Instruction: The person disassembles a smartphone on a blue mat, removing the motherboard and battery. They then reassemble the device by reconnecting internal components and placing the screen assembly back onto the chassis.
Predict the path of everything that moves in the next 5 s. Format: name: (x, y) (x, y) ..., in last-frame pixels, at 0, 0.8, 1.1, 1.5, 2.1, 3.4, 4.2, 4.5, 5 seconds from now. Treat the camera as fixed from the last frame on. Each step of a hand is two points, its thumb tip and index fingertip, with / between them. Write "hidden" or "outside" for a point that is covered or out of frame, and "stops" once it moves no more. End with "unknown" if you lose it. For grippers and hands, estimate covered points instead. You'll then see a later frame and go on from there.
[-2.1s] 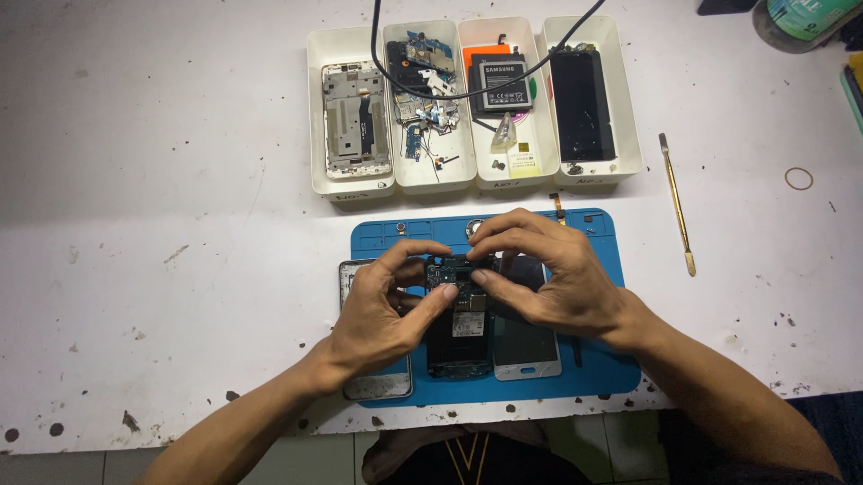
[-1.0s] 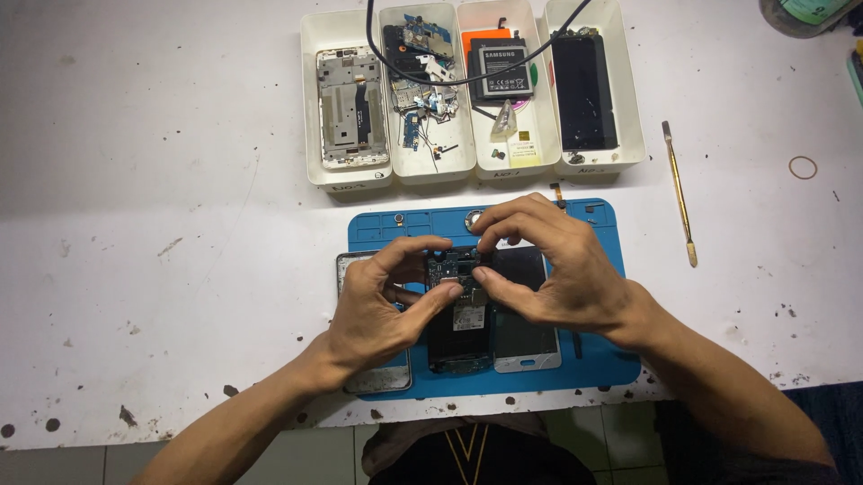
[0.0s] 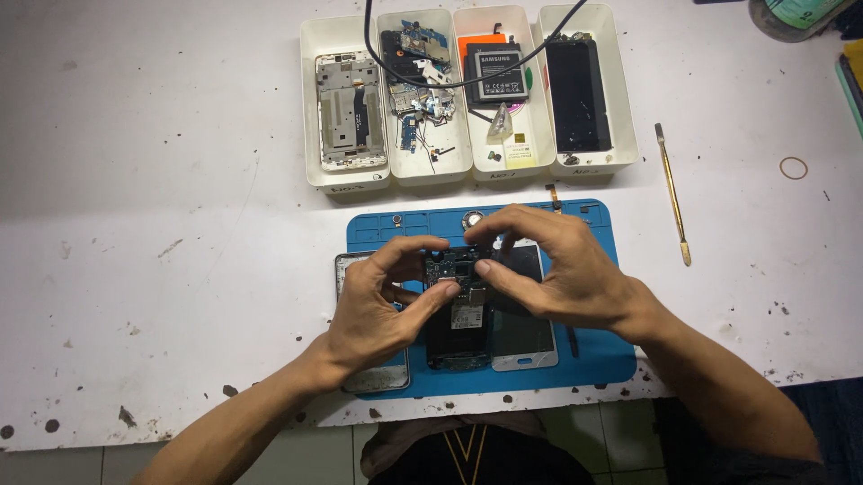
left hand: (450, 287)/(448, 241) (441, 275)/(441, 232) (434, 266)/(432, 224) (444, 266)/(449, 255) (435, 269)/(435, 277) (444, 267)/(450, 273) (422, 258)/(427, 226) (417, 257)/(422, 232) (413, 207)/(428, 221)
right hand: (484, 265)/(466, 239) (482, 266)/(465, 228) (476, 282)/(458, 262) (477, 278)/(462, 265) (471, 280)/(479, 284) (472, 279)/(479, 306) (472, 282)/(479, 303) (470, 287)/(473, 306) (476, 278)/(478, 299)

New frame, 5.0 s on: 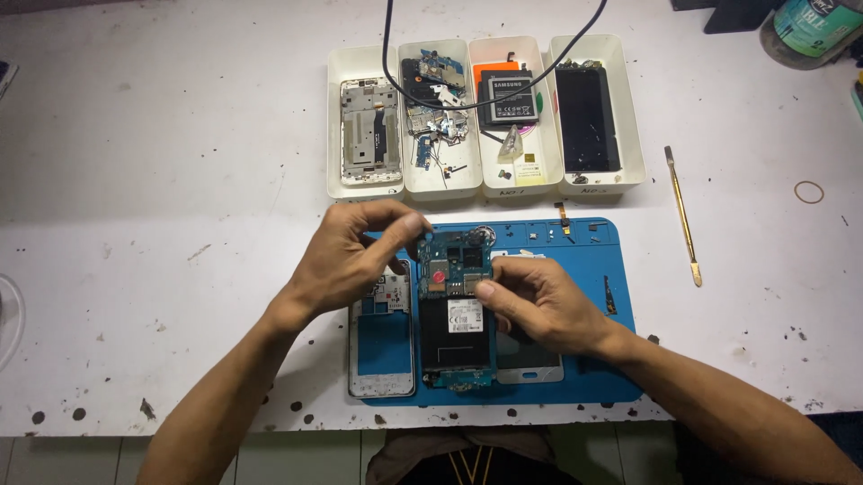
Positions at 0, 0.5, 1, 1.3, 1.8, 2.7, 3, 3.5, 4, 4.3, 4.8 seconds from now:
phone motherboard with black shield: (456, 307) (466, 269) (434, 250) (435, 247) (435, 248) (443, 256) (447, 256) (453, 263) (433, 270) (428, 272) (446, 273)
white phone screen assembly: (523, 331) (523, 331) (523, 331) (517, 313) (599, 309) (572, 307) (573, 307) (568, 303) (547, 287) (547, 275) (514, 279)
left hand: (420, 217)/(435, 232) (417, 235)/(445, 232) (406, 235)/(413, 230) (414, 231)/(420, 225) (414, 239)/(418, 233) (421, 241)/(429, 235) (423, 244)/(431, 237) (427, 250)/(436, 243) (404, 238)/(424, 226) (417, 233)/(425, 229) (434, 249)/(435, 242)
right hand: (480, 288)/(482, 310) (497, 253)/(490, 276) (521, 316)/(531, 230) (524, 335)/(530, 240) (606, 268)/(642, 281) (567, 255)/(584, 254) (567, 253)/(583, 258) (555, 255)/(573, 256) (533, 244)/(530, 241) (542, 233)/(515, 211) (529, 241)/(504, 214)

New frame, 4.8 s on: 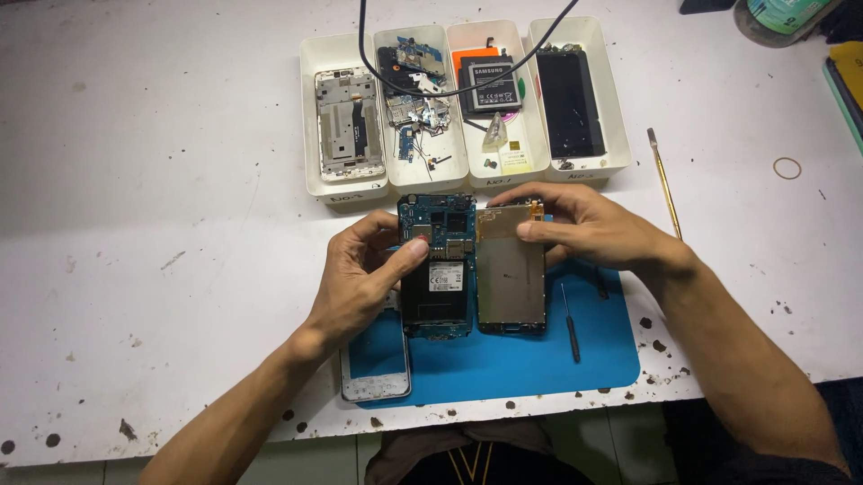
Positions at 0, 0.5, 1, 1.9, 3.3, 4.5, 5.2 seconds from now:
phone motherboard with black shield: (437, 265) (431, 262) (458, 278) (448, 275) (463, 291) (443, 279) (418, 266)
white phone screen assembly: (511, 267) (496, 267) (498, 284) (485, 288) (489, 298) (503, 306) (498, 315)
left hand: (424, 241)/(424, 234) (418, 235)/(419, 228) (447, 265)/(429, 236) (441, 262)/(405, 241) (454, 276)/(435, 256) (424, 254)/(412, 238) (405, 238)/(389, 194)
right hand: (520, 227)/(492, 201) (507, 227)/(485, 206) (487, 250)/(461, 225) (511, 226)/(467, 228) (482, 263)/(459, 225) (497, 283)/(474, 242) (494, 289)/(480, 251)

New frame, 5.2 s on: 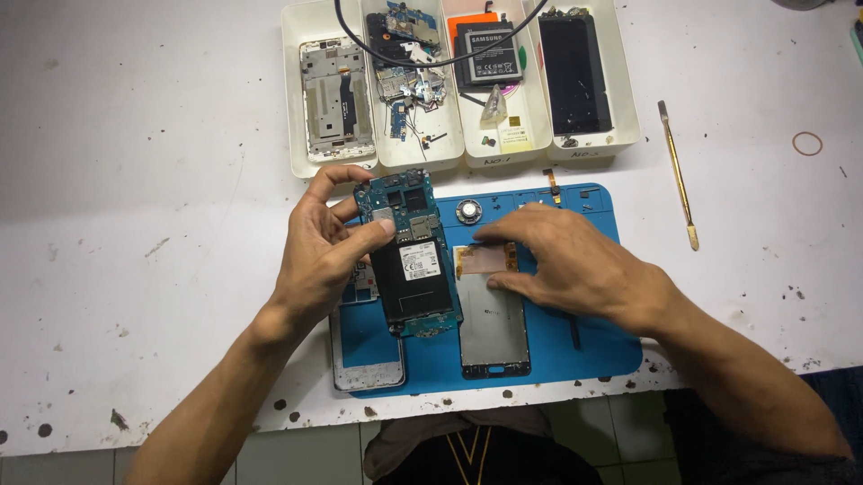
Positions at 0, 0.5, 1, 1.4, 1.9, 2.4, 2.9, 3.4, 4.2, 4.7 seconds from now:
phone motherboard with black shield: (409, 253) (447, 287) (529, 259) (496, 312) (513, 325) (493, 315) (482, 317) stops
white phone screen assembly: (491, 309) (486, 311) (486, 311) (486, 311) (472, 309) (460, 313) (450, 316) (451, 314) (451, 295) (447, 294)
left hand: (394, 223)/(376, 176) (431, 261)/(425, 214) (371, 212)/(376, 193) (408, 252)/(413, 217) (454, 290)/(464, 262) (444, 279)/(450, 277) (438, 279)/(440, 275) (436, 279)/(444, 266) (453, 306)/(448, 273) (458, 316)/(447, 260)
right hand: (490, 276)/(475, 236) (476, 257)/(466, 250) (565, 228)/(552, 215) (518, 286)/(513, 262) (540, 295)/(530, 266) (517, 288)/(519, 268) (500, 289)/(506, 275) (496, 296)/(505, 270) (503, 297)/(504, 273) (498, 310)/(509, 271)

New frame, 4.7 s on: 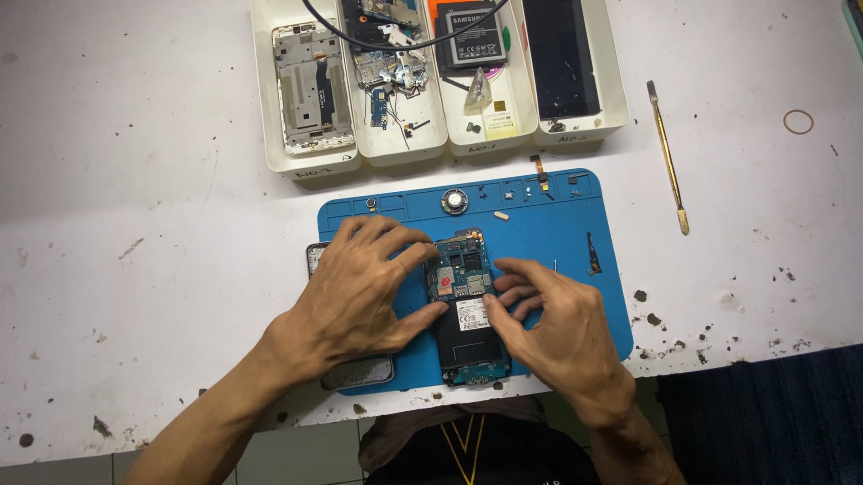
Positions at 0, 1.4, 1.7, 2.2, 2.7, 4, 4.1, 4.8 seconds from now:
phone motherboard with black shield: (465, 309) (467, 312) (473, 315) (411, 354) (395, 346) (465, 327) (467, 324) (460, 327)
white phone screen assembly: (431, 290) (429, 284) (429, 284) (470, 305) (474, 298) (544, 280) stops
silver phone housing frame: (356, 370) (356, 370) (356, 370) (356, 370) (356, 370) (356, 370) (356, 370) (356, 343)
left hand: (444, 310)/(432, 253) (449, 351)/(429, 292) (446, 336)/(416, 288) (382, 342)/(381, 325) (372, 324)/(355, 311) (445, 297)/(415, 247) (412, 321)/(395, 279) (385, 417)/(359, 352)
right hand: (486, 303)/(496, 263) (485, 291)/(502, 251) (494, 294)/(510, 240) (460, 323)/(503, 253) (455, 321)/(507, 239) (545, 359)/(568, 315) (507, 399)/(518, 352) (491, 401)/(487, 368)

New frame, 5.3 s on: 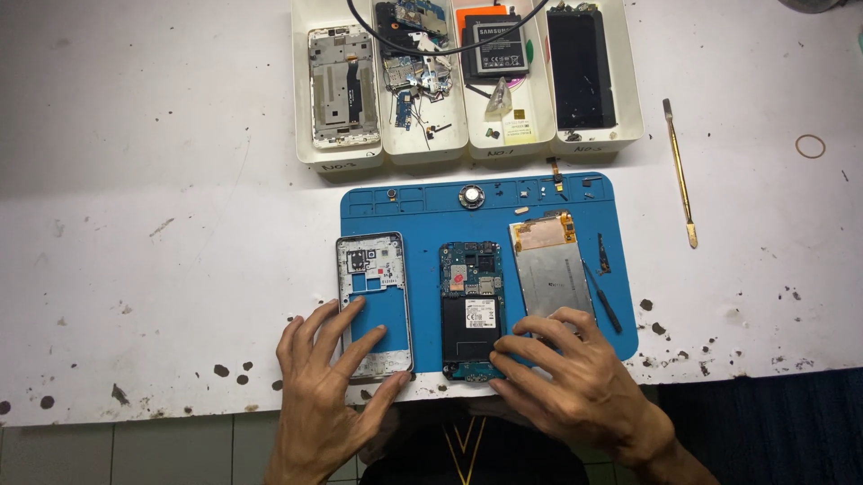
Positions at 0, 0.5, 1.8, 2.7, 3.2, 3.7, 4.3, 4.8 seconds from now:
phone motherboard with black shield: (472, 310) (473, 310) (471, 312) (478, 290) stops
small black screwdriver: (605, 303) (605, 303) (605, 303) (605, 303) (609, 292) (548, 235) (443, 197) (512, 186)
left hand: (404, 378)/(381, 329) (405, 380)/(381, 328) (461, 385)/(463, 366) (388, 331)/(406, 296) (356, 228)/(354, 206) (322, 171)/(320, 168) (325, 182)/(320, 181) (452, 227)/(467, 209)
right hand: (492, 384)/(494, 360) (488, 382)/(492, 362) (483, 300)/(493, 282) (583, 266)/(570, 214) (613, 322)/(612, 296) (566, 252)/(559, 234) (466, 194)/(456, 191) (522, 192)/(514, 181)

